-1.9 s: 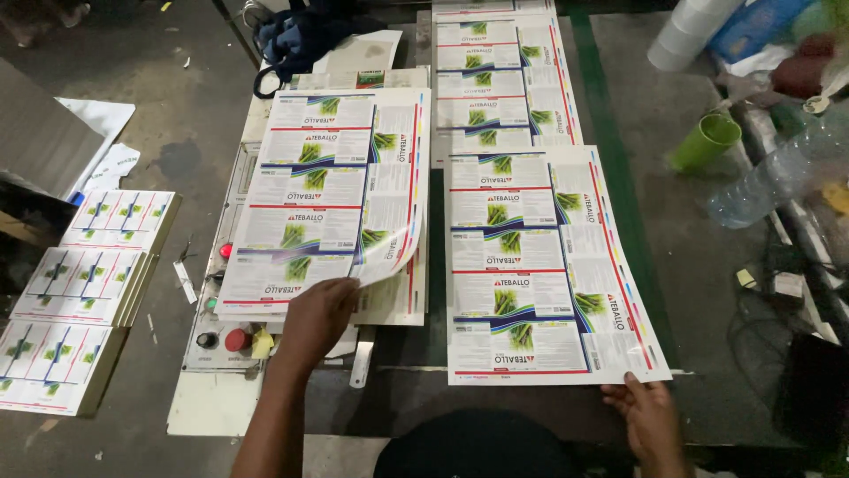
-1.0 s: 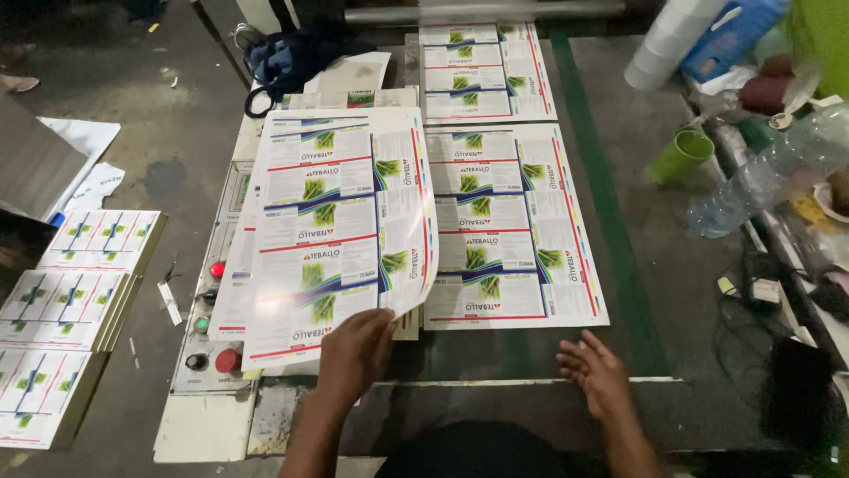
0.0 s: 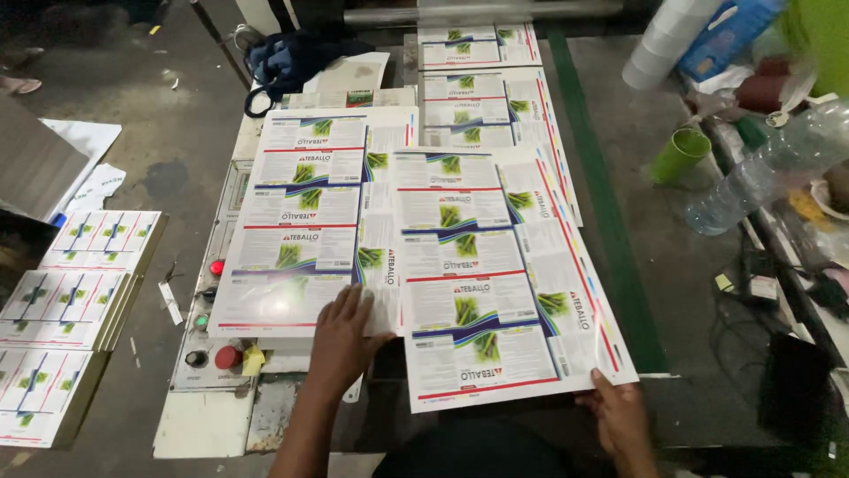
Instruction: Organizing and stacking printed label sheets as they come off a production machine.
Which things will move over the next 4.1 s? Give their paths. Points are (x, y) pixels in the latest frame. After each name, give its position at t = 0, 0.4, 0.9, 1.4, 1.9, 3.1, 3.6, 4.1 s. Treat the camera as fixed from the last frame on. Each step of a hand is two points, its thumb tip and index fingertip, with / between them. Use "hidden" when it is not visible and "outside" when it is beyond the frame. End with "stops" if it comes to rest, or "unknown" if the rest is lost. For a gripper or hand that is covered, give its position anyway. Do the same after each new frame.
printed label sheet: (504, 272) (536, 285) (526, 278) (512, 224) (477, 86) stops
printed label sheet: (318, 216) (318, 216) (343, 212) (321, 222) (358, 242) (531, 281) (512, 251) (470, 85)
printed label sheet: hidden hidden hidden hidden (250, 235) (324, 211) (334, 222) (348, 240)
left hand: (388, 331)/(373, 298) (376, 336)/(366, 309) (371, 330)/(370, 312) (368, 331)/(368, 313) (437, 339)/(435, 321) (348, 324)/(347, 307) (365, 319)/(365, 305) (410, 335)/(408, 321)
right hand: (594, 372)/(590, 363) (624, 399)/(622, 390) (607, 385)/(607, 376) (583, 312)/(580, 307) (506, 351)/(502, 337) (614, 386)/(612, 376) (584, 351)/(582, 345) (553, 349)/(550, 338)

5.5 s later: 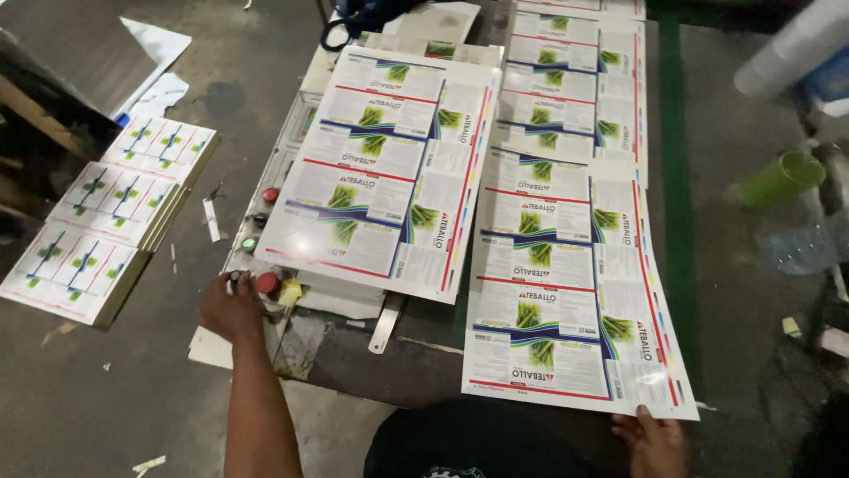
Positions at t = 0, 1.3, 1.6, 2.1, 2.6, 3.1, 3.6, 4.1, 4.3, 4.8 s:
printed label sheet: (573, 276) (657, 69) (657, 69) (657, 69) (657, 69) (657, 69) (657, 69) (657, 69) hidden hidden
printed label sheet: (385, 170) (387, 171) (439, 214) (519, 251) (602, 277) (601, 235) (659, 72) stops
printed label sheet: hidden hidden (411, 171) (411, 171) (411, 171) (461, 185) (605, 217) (539, 257) (575, 267) (605, 279)
left hand: (248, 275)/(231, 278) (396, 290)/(399, 273) (475, 319)/(475, 302) (469, 318)/(466, 296) (423, 311)/(415, 283) (418, 299)/(421, 285) (481, 331)/(478, 322) (487, 335)/(482, 316) (445, 299)/(439, 279) (434, 313)/(419, 265)
right hand: (642, 408)/(645, 397) (604, 333)/(604, 320) (541, 347)/(534, 326) (587, 357)/(578, 352) (635, 398)/(633, 390) (621, 336)/(616, 328) (556, 352)/(551, 335) (580, 351)/(573, 343) (619, 358)/(614, 352) (661, 396)/(658, 390)

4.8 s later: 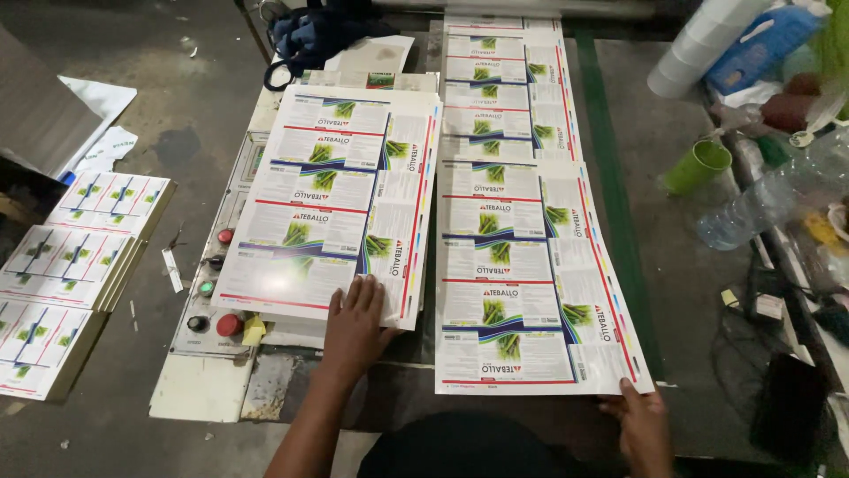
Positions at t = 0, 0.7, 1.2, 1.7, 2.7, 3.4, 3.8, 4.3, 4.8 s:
printed label sheet: (533, 272) (508, 229) (495, 62) (495, 62) (495, 62) (495, 62) (495, 62) hidden hidden
printed label sheet: (334, 199) (331, 206) (348, 230) (424, 255) (519, 263) (508, 181) stops
printed label sheet: hidden hidden (246, 205) (246, 205) (331, 200) (346, 237) (408, 266) (491, 264) (533, 274)
printed label sheet: hidden hidden hidden hidden hidden (253, 209) (253, 209) (253, 209) (324, 200)
left hand: (398, 330)/(378, 285) (373, 307)/(373, 294) (425, 332)/(424, 319) (463, 353)/(455, 334) (372, 306)/(372, 292) (420, 334)/(418, 325) (486, 385)/(481, 356) (398, 322)/(374, 283) (380, 318)/(377, 299)
right hand: (623, 378)/(622, 374) (590, 318)/(589, 313) (542, 346)/(539, 332) (541, 341)/(536, 331) (606, 369)/(606, 361) (550, 350)/(548, 337) (509, 355)/(500, 351) (594, 354)/(590, 347) (621, 373)/(619, 367)

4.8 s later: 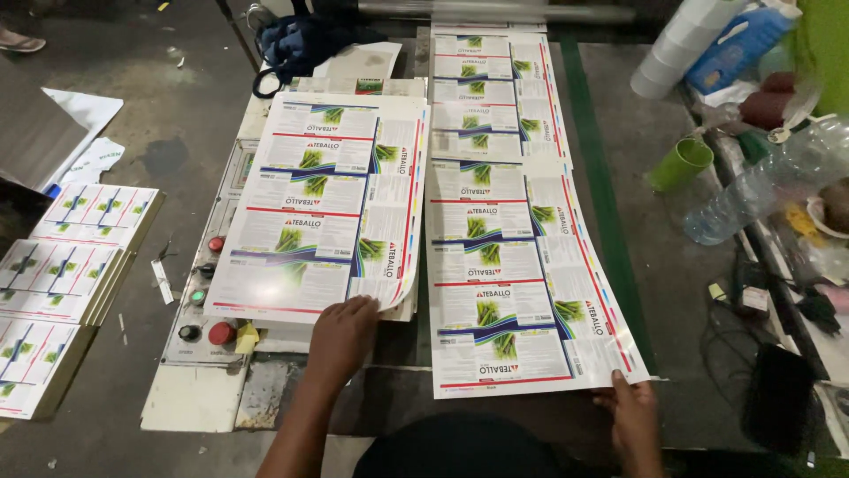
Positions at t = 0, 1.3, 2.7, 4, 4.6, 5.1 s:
printed label sheet: (528, 275) (498, 170) (519, 73) hidden hidden hidden
printed label sheet: (325, 203) (305, 202) (531, 241) (494, 106) stops
printed label sheet: hidden hidden (332, 209) (413, 261) (498, 249) (508, 264)
left hand: (377, 321)/(374, 303) (365, 308)/(363, 297) (403, 333)/(372, 288) (485, 353)/(477, 343) (362, 330)/(340, 285) (336, 314)/(338, 300)
right hand: (616, 372)/(613, 366) (567, 251)/(561, 249) (579, 328)/(572, 324) (463, 358)/(457, 341) (561, 351)/(566, 341) (571, 365)/(579, 348)

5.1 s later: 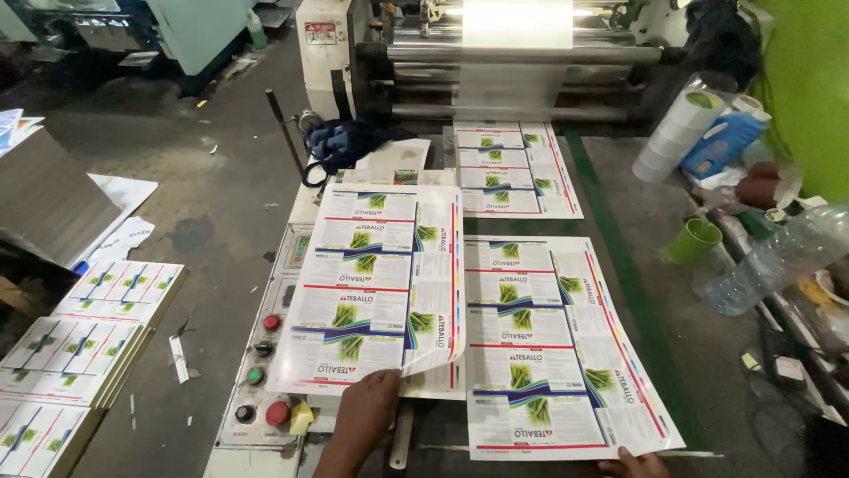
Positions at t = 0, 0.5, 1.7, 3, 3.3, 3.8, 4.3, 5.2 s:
printed label sheet: (560, 341) (554, 280) (648, 181) (648, 181) (648, 181) hidden hidden hidden
printed label sheet: (374, 285) (400, 282) (495, 319) (572, 251) stops
printed label sheet: hidden hidden (341, 291) (410, 291) (493, 324) (587, 328) (618, 340) (695, 199)
printed label sheet: hidden hidden hidden hidden (332, 296) (332, 296) (406, 287) (466, 322)
left hand: (396, 396)/(397, 381) (391, 391)/(389, 382) (468, 410)/(465, 393) (396, 401)/(395, 381) (483, 423)/(481, 407) (440, 399)/(436, 380) (404, 402)/(404, 382) (470, 417)/(470, 400)
right hand: (619, 446)/(623, 427) (587, 368)/(584, 361) (553, 396)/(545, 392) (571, 360)/(570, 350) (516, 424)/(505, 408) (592, 418)/(582, 415) (625, 448)/(618, 440) (564, 419)/(556, 404)

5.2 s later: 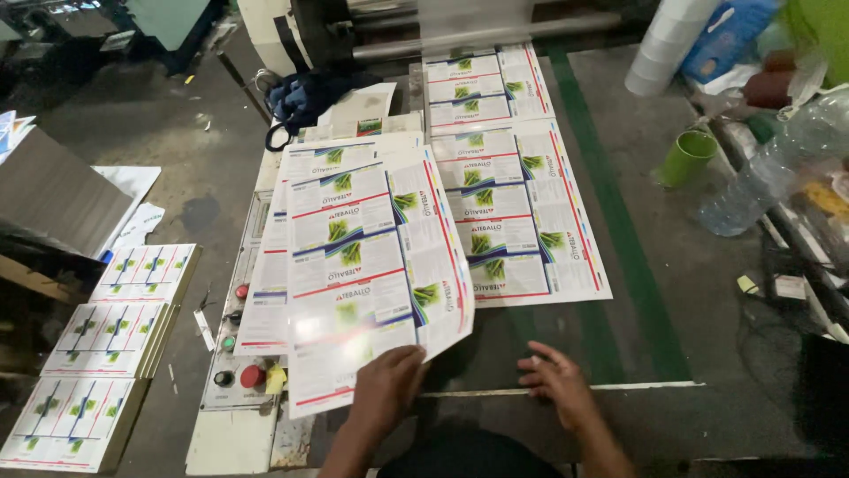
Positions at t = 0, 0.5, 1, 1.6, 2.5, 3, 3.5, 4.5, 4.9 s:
printed label sheet: (375, 276) (440, 284) (533, 282) (531, 278) (503, 133) stops
printed label sheet: (268, 259) (268, 259) (268, 259) (358, 249) (408, 288) (488, 272) (544, 282) (503, 213) (503, 213)
printed label sheet: hidden hidden hidden hidden (312, 243) (312, 243) (355, 235) (320, 265) (369, 293)
left hand: (418, 366)/(418, 350) (418, 359)/(416, 340) (376, 365)/(365, 330) (373, 345)/(372, 329) (468, 392)/(464, 371) (404, 352)/(382, 319) (373, 354)/(371, 334) (383, 356)/(380, 343) (460, 384)/(453, 371)
right hand: (536, 359)/(531, 345) (541, 365)/(531, 361) (618, 379)/(613, 370) (605, 389)/(600, 382) (495, 385)/(488, 373) (576, 361)/(571, 355) (619, 385)/(617, 376) (590, 331)/(591, 322) (495, 385)/(484, 373)

